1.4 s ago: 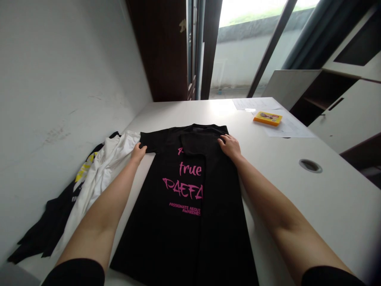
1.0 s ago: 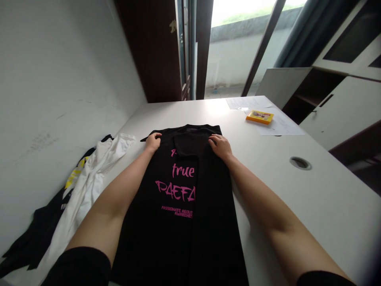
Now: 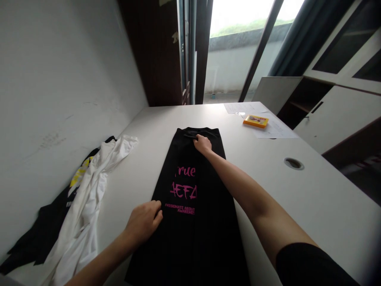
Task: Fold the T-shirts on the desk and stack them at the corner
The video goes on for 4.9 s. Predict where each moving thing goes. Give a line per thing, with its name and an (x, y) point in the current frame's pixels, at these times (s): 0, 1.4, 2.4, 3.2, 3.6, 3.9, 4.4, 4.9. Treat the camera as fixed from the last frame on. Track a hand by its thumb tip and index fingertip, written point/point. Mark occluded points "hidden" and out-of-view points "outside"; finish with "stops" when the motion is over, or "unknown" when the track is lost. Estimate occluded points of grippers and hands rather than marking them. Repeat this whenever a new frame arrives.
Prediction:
black T-shirt with pink lettering: (193, 195) (200, 194) (201, 195) (200, 193) (198, 193) stops
left hand: (159, 210)/(157, 215) (191, 272)/(195, 272) outside/(204, 261) (195, 259)/(208, 227) (197, 271)/(211, 241) (198, 272)/(214, 249) stops

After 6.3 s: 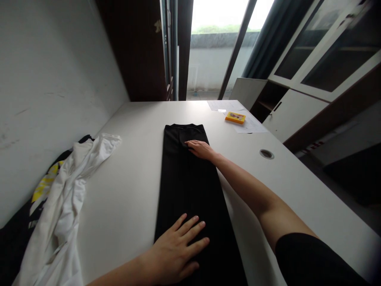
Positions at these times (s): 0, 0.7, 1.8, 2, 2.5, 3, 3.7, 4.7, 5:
left hand: (198, 268)/(210, 241) (197, 268)/(209, 241) outside/(211, 253) outside/(218, 278) (187, 274)/(202, 249) outside/(181, 279) outside/(168, 274) (185, 284)/(197, 262) outside/(217, 265)
right hand: (190, 150)/(185, 146) (185, 151)/(180, 144) (184, 146)/(183, 139) (193, 164)/(189, 157) (236, 241)/(222, 224) outside/(215, 279) outside outside (210, 224)/(203, 214)

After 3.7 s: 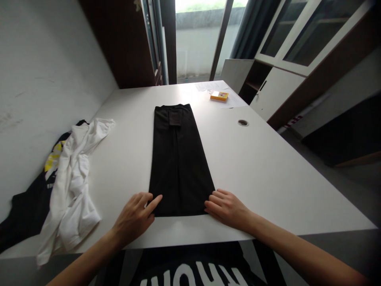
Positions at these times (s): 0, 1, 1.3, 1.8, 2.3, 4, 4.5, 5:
black T-shirt with pink lettering: (177, 153) (179, 154) (179, 154) (179, 154) (179, 154) (179, 183) (179, 153) (179, 155)
left hand: (147, 209)/(162, 198) (173, 202)/(181, 189) (186, 209)/(196, 190) (189, 234)/(199, 203) (157, 196)/(174, 190) (136, 181)/(152, 180) (153, 124)/(161, 129) (159, 128)/(157, 131)
right hand: (207, 208)/(210, 209) (197, 211)/(199, 208) (191, 167)/(186, 162) (176, 148)/(172, 138) (190, 154)/(183, 150) (208, 157)/(200, 168) (190, 121)/(189, 126) (190, 126)/(192, 127)

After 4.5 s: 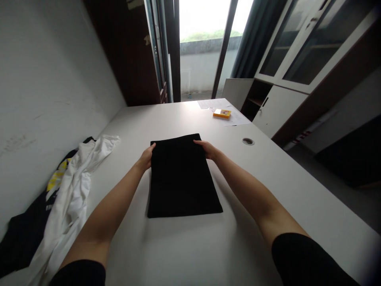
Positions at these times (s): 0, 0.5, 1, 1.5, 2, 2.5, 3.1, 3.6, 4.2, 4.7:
left hand: (156, 144)/(163, 148) (162, 147)/(160, 150) (160, 144)/(158, 147) (174, 150)/(174, 144) (176, 156)/(173, 148) (159, 164)/(155, 155) (158, 204)/(160, 192) (151, 204)/(158, 199) (149, 220)/(155, 210) (164, 208)/(169, 197)
right hand: (192, 142)/(191, 146) (193, 145)/(195, 145) (197, 143)/(198, 145) (191, 144)/(189, 141) (187, 151)/(187, 144) (190, 150)/(188, 143) (164, 160)/(160, 153) (157, 161)/(153, 155) stops

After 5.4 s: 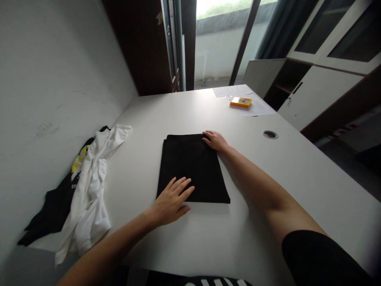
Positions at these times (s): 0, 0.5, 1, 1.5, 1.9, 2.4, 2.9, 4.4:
left hand: (189, 207)/(196, 189) (229, 196)/(230, 198) (229, 190)/(226, 194) (228, 197)/(224, 197) (232, 206)/(229, 203) (230, 208)/(230, 203) (229, 219)/(237, 202) (183, 167)/(182, 155)
right hand: (203, 139)/(203, 133) (205, 138)/(203, 134) (205, 139)/(203, 135) (204, 138)/(203, 135) (204, 139)/(203, 135) (204, 139)/(203, 135) (191, 147)/(189, 141) (205, 152)/(205, 142)

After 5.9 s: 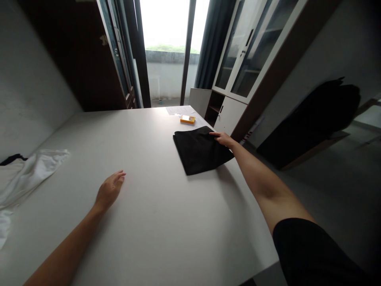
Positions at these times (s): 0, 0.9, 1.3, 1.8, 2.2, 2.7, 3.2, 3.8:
black T-shirt with pink lettering: (201, 149) (210, 146) (211, 146) (213, 146) stops
white T-shirt: (18, 187) (18, 187) (18, 187) (18, 187) (18, 187) (18, 187) (73, 196) (140, 207)
left hand: (122, 178)/(125, 175) (124, 179)/(127, 179) (125, 182)/(128, 179) (125, 181)/(128, 179) (124, 181)/(127, 179) (91, 189)/(93, 182) unknown
right hand: (213, 138)/(211, 134) (190, 157)/(195, 148) (203, 157)/(198, 151) (198, 156)/(201, 148) (194, 145)/(195, 140) (196, 147)/(197, 142) (188, 152)/(189, 147) (154, 167)/(152, 156)

